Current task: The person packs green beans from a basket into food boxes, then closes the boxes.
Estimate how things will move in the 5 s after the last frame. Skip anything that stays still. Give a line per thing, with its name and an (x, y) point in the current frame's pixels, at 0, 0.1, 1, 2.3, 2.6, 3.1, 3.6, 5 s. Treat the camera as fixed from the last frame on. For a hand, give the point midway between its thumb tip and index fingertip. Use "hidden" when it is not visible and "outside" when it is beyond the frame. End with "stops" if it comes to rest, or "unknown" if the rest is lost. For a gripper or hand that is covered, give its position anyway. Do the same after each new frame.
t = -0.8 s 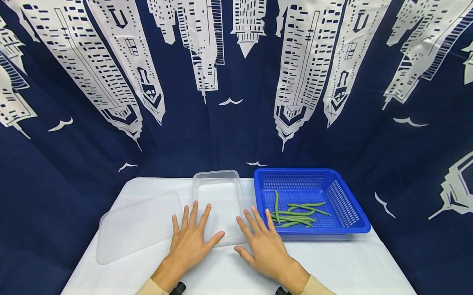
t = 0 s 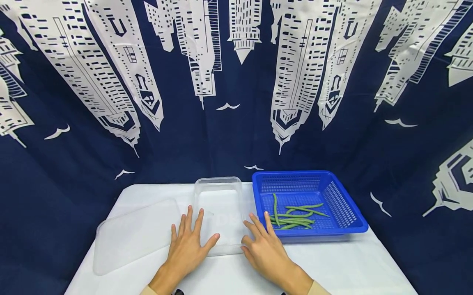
right hand: (248, 245) (249, 248) (253, 257) (275, 212) (279, 205) (279, 203) (278, 206) (280, 209)

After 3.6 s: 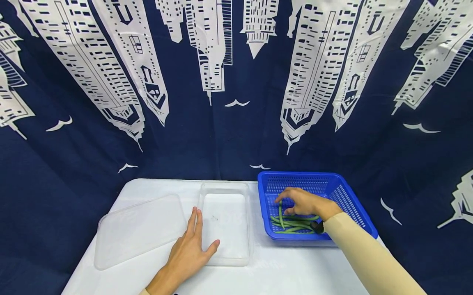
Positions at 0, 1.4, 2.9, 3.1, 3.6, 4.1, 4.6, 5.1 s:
green bean: (281, 213) (282, 210) (259, 189) (251, 188) (232, 185) (219, 188) (220, 195) (226, 204)
right hand: (284, 208) (286, 211) (265, 191) (257, 190) (238, 187) (224, 190) (223, 195) (227, 194)

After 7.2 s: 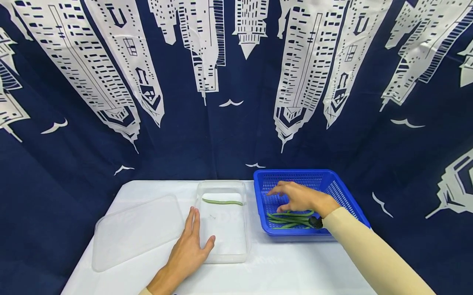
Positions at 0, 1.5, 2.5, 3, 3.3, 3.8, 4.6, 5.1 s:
green bean: hidden (283, 208) (282, 205) (283, 202) (282, 199) (279, 194) (268, 184) (253, 186)
right hand: (275, 204) (285, 211) (285, 206) (285, 202) (284, 199) (282, 194) (271, 190) (258, 192)

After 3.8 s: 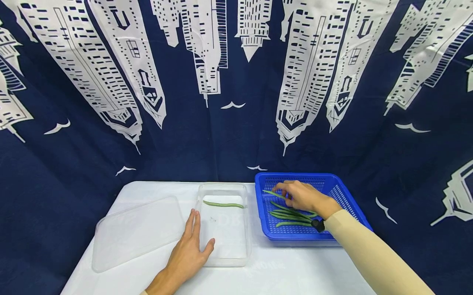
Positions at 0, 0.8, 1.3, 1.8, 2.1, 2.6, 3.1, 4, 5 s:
green bean: (281, 197) (269, 187) (254, 189) (237, 191) (229, 191) (221, 191) (217, 194) (219, 196) (223, 199)
right hand: (283, 197) (273, 193) (259, 195) (243, 196) (234, 196) (225, 195) (220, 197) (223, 200) (225, 195)

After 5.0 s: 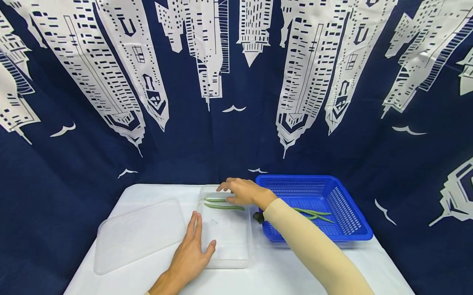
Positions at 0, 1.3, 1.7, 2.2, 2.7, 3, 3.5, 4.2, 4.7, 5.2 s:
green bean: hidden (288, 211) (288, 211) (288, 211) (288, 211) (288, 211) (289, 212) (288, 207) (285, 202) (277, 196)
right hand: (227, 197) (263, 194) (277, 193) (287, 206) (290, 210) (290, 211) (292, 209) (291, 205) (288, 201) (280, 196)

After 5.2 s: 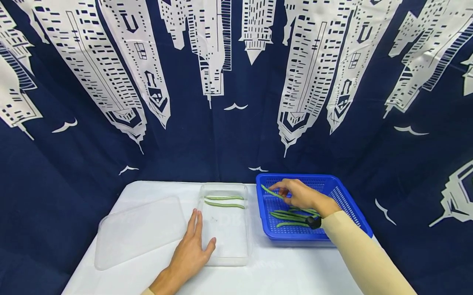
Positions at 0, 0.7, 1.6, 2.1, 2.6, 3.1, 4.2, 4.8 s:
green bean: (278, 195) (258, 195) (229, 200) (221, 201) (221, 205) (221, 208) (225, 212) (225, 212)
right hand: (281, 195) (263, 195) (235, 201) (225, 201) (225, 206) (223, 207) (229, 203) (242, 201)

